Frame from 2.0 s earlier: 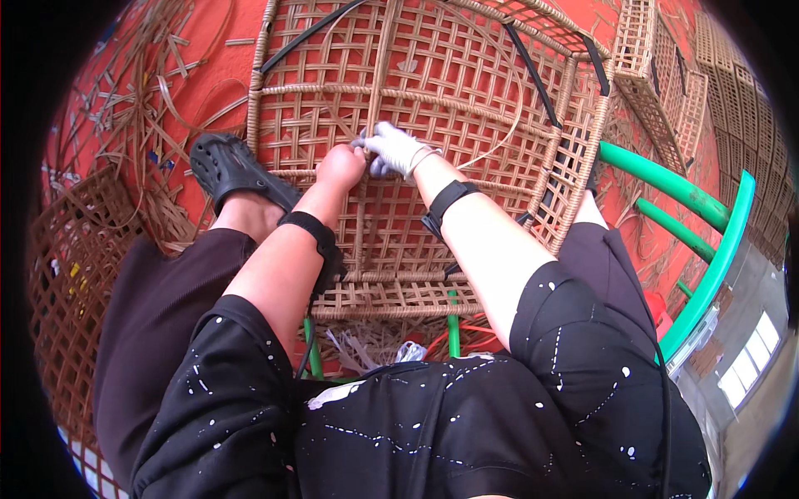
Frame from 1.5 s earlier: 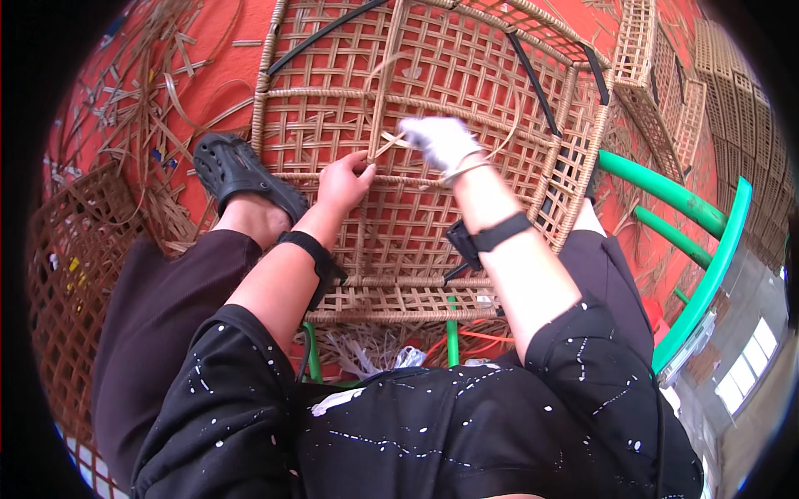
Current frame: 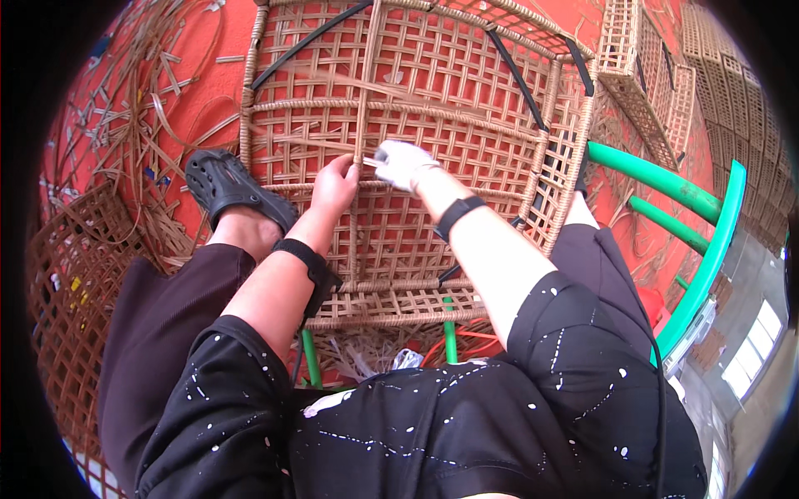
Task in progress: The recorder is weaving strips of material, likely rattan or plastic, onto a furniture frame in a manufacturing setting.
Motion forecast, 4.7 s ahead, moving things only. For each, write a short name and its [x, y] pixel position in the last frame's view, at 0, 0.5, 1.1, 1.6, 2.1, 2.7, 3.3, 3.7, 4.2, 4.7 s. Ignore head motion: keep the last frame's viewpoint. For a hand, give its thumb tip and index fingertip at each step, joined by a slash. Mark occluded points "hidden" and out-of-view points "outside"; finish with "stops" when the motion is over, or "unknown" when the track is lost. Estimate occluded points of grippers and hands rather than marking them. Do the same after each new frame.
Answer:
long tan rattan strip: [306, 141] [532, 86] [301, 124] [411, 100] [312, 119] [381, 129] [320, 32] [474, 114] [457, 55] [316, 117]
left hand: [358, 163]/[356, 157] [367, 157]/[354, 153] [352, 148]/[356, 161] [372, 155]/[358, 148] [355, 141]/[356, 150] [364, 147]/[360, 145] [357, 134]/[356, 138] [352, 131]/[358, 139] [372, 136]/[355, 133] [352, 124]/[354, 135]

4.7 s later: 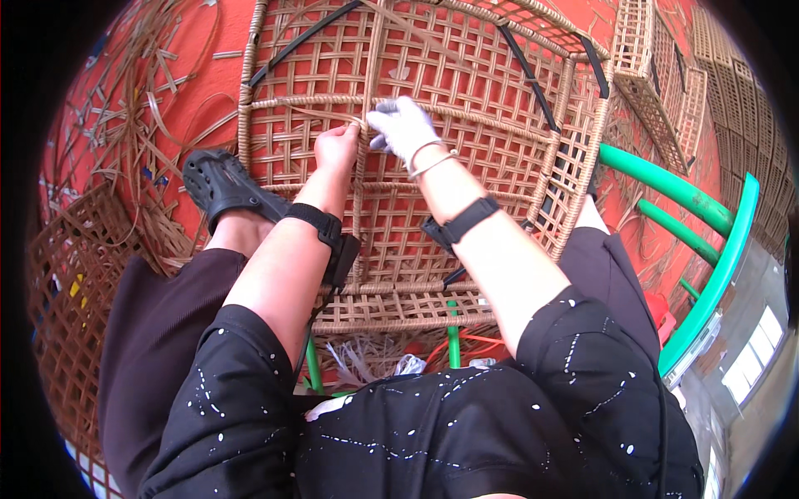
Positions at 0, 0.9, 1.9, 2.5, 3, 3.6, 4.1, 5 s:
long tan rattan strip: [318, 114] [370, 134] [507, 6] [417, 97] [329, 114] [332, 47] [370, 190] [457, 6]
left hand: [356, 121]/[358, 132] [361, 135]/[366, 122] [370, 121]/[359, 120] [350, 120]/[354, 125] [350, 139]/[341, 121] [368, 124]/[365, 110] [369, 121]/[367, 114] [347, 103]/[350, 108]
right hand: [366, 116]/[378, 109] [371, 136]/[374, 126] unknown

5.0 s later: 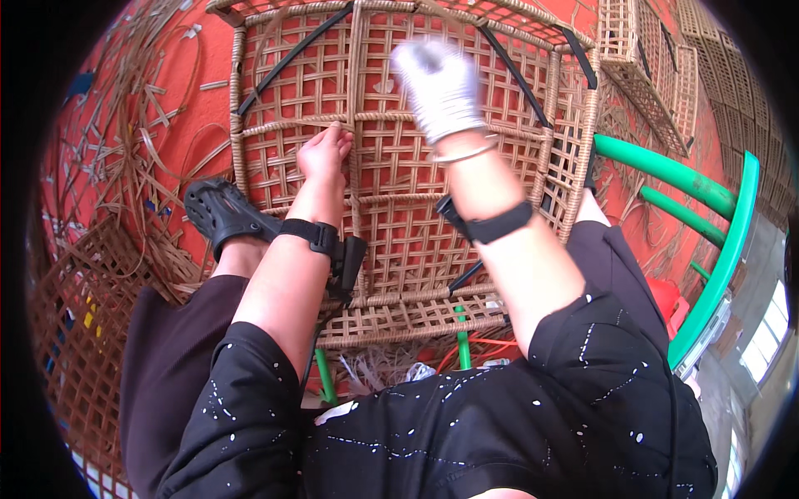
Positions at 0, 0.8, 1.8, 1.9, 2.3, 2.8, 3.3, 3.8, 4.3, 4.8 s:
long tan rattan strip: [431, 12] [438, 55] [382, 122] [386, 95] [396, 13] [412, 32] [405, 52] [421, 45] [374, 84] [401, 232]
left hand: [336, 121]/[340, 125] [336, 130]/[330, 128] [354, 131]/[344, 121] [361, 126]/[346, 116] [350, 107]/[342, 107] [341, 101]/[337, 110] [329, 97]/[320, 99] [334, 81]/[329, 92] [328, 99]/[318, 95] [66, 254]/[70, 212]
right hand: [398, 58]/[401, 66] [343, 128]/[350, 137] [377, 83]/[375, 93] [390, 20]/[392, 30] outside [354, 101]/[367, 91] [337, 93]/[350, 103] [346, 110]/[350, 107] [372, 130]/[378, 132] [376, 218]/[375, 248]

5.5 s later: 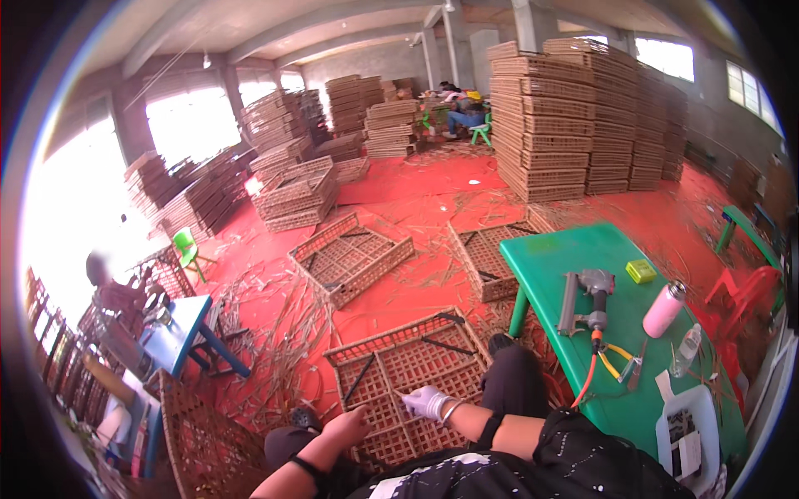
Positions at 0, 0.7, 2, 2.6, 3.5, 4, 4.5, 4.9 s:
woven rattan basket frame: [409, 397] [409, 397] [409, 397] [407, 387] [400, 381] [406, 366] [383, 351] [381, 349]
long tan rattan strip: [399, 395] [388, 412] [345, 359] [316, 366] [333, 419] [255, 406] [261, 309] [234, 370]
left hand: [374, 428]/[370, 412] [392, 392]/[383, 390] [372, 388]/[379, 414] [354, 384]/[360, 411] [290, 418]/[304, 452] [287, 393]/[294, 428] [278, 350]/[284, 375] [272, 358]/[283, 381]
right hand: [399, 399]/[405, 412] [372, 421]/[390, 432] [413, 298]/[408, 317] [395, 285]/[393, 290] [426, 365]/[431, 369] [451, 342]/[453, 315] [424, 314]/[428, 286] [417, 317]/[421, 292]

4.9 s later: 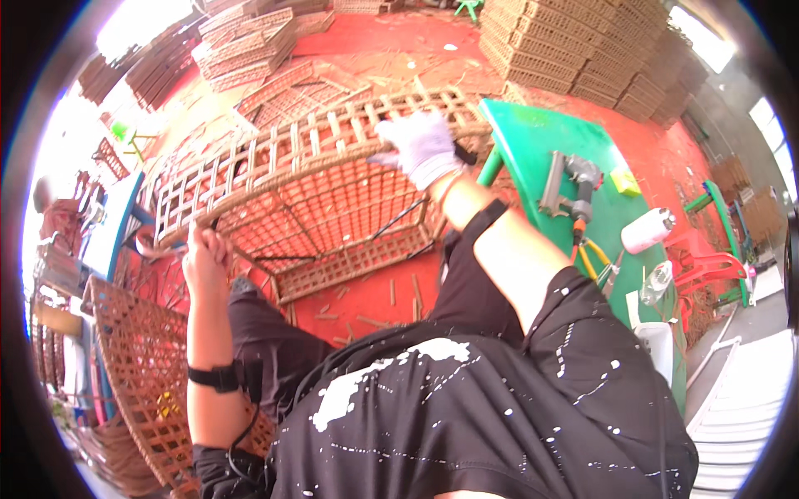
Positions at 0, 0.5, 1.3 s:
woven rattan basket frame: [327, 200] [301, 197] [309, 215]
long tan rattan strip: [150, 249] [177, 276] [248, 282]
left hand: [194, 221]/[207, 251] [229, 240]/[244, 282] [205, 216]/[215, 249]
right hand: [376, 160]/[386, 130] [390, 159]/[393, 122] [416, 172]/[421, 135]

